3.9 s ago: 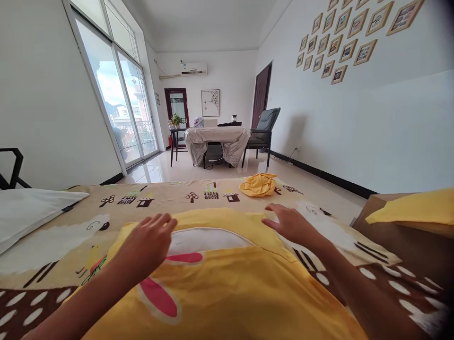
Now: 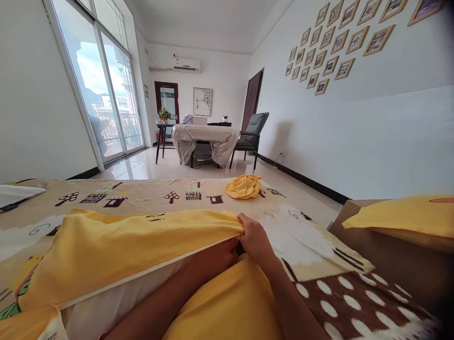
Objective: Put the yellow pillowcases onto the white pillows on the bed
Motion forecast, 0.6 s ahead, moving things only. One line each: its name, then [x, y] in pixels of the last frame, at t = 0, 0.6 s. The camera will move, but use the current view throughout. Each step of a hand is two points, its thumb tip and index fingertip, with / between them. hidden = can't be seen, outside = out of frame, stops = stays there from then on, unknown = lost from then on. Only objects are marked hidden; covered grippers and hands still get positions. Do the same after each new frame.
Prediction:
right hand: [244, 232]/[235, 228] [244, 235]/[230, 218]

